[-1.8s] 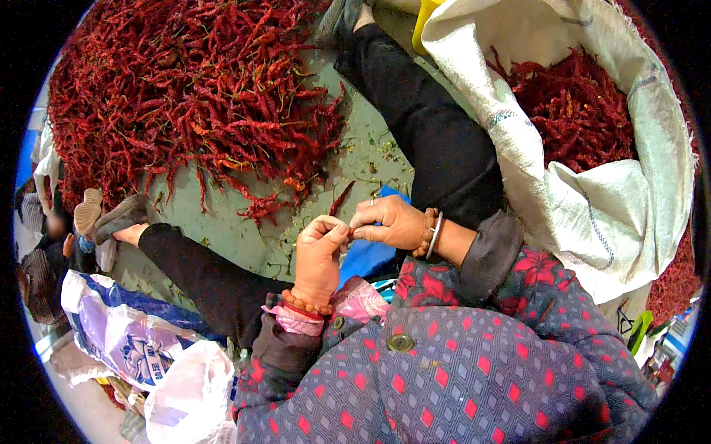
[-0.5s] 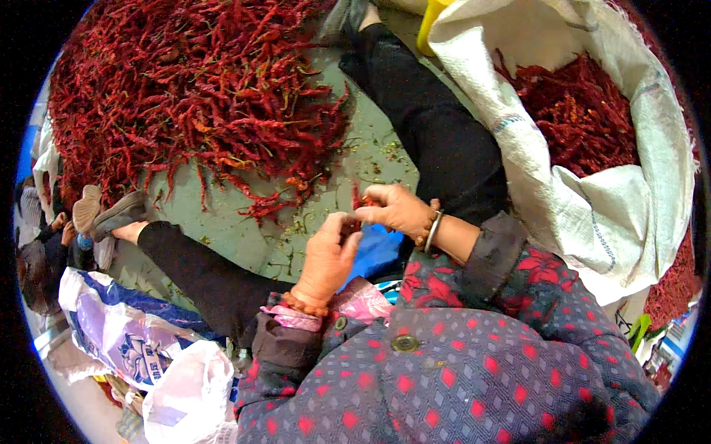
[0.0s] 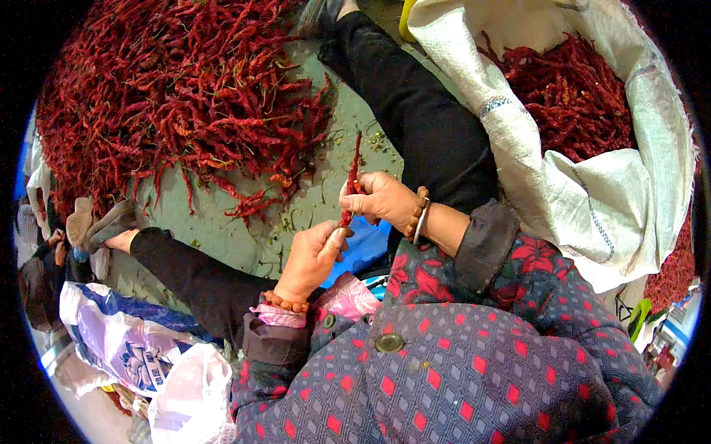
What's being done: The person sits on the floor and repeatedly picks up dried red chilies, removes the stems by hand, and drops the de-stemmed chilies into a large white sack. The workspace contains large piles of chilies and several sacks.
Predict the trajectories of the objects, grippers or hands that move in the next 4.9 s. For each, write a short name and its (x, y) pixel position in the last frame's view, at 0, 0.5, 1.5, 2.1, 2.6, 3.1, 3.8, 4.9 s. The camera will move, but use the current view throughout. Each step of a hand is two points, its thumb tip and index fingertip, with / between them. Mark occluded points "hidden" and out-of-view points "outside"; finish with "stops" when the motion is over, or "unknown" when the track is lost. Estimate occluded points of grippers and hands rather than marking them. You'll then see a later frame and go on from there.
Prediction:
small bunch of dried red chilies: (352, 181) (354, 189) (371, 166) (358, 184) (358, 169) (362, 171) (369, 166) (337, 183)
wrinkled dried red chili: (252, 204) (252, 204) hidden (283, 191) (348, 194) (356, 193) hidden hidden
curved dried red chili: hidden hidden hidden hidden (253, 215) (253, 215) (245, 202) (322, 213)
left hand: (345, 231)/(346, 236) (359, 247)/(356, 249) (258, 204)/(251, 200) (271, 211)/(266, 207) (331, 219)/(333, 216) (348, 245)/(351, 247) (243, 213)/(239, 209) (319, 217)/(327, 213)
right hand: (341, 202)/(345, 203) (346, 206)/(351, 210) (354, 181)/(369, 184) (340, 197)/(338, 206) (342, 187)/(348, 189) (350, 178)/(357, 185) (354, 181)/(360, 186) (334, 197)/(324, 192)

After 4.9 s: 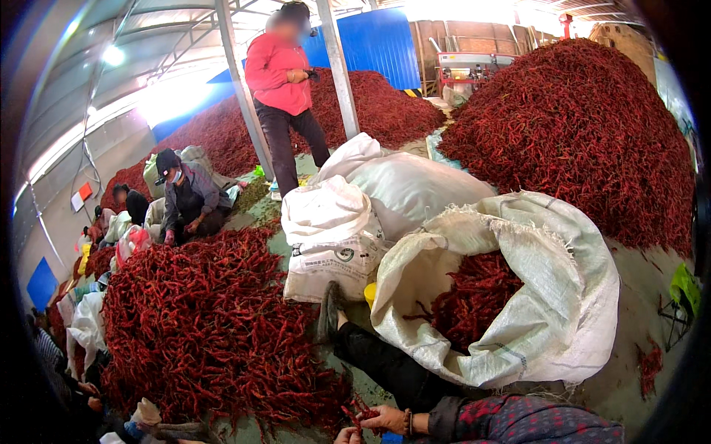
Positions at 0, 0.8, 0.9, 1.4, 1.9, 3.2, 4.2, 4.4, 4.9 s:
small bunch of dried red chilies: (362, 413) (385, 400) (386, 400) (500, 303) (360, 420) (360, 433) (365, 404) (364, 413) (354, 422)
left hand: (356, 431)/(360, 429) outside (366, 438)/(369, 441) (317, 436)/(320, 434) (342, 426)/(347, 426) (353, 438)/(352, 433) (362, 438)/(365, 436) stops
right hand: (362, 420)/(357, 420) (377, 400)/(377, 407) (379, 400)/(378, 406) (488, 298)/(482, 307) (356, 428)/(358, 431) (370, 441)/(377, 437) (365, 421)/(369, 422) (359, 420)/(359, 423) (359, 441)/(354, 433)

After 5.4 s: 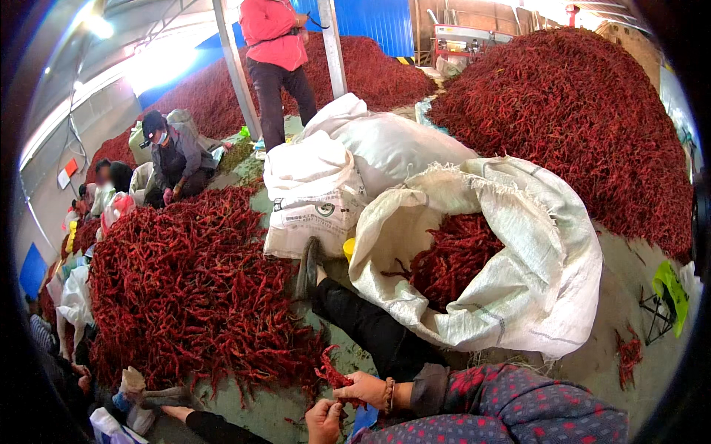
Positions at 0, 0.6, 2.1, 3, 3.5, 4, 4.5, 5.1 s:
small bunch of dried red chilies: (334, 377) (371, 283) hidden hidden hidden hidden hidden hidden
left hand: (339, 402)/(343, 406) (294, 426)/(297, 430) (296, 413)/(296, 413) (332, 410)/(331, 410) (313, 409)/(317, 412) (290, 416)/(288, 418) (314, 417)/(309, 414) (334, 408)/(334, 408)
right hand: (334, 389)/(336, 393) (393, 286)/(393, 276) (348, 397)/(347, 396) (341, 411)/(341, 410) (349, 412)/(345, 412) (458, 254)/(451, 243) (383, 386)/(376, 382) (341, 415)/(340, 414)

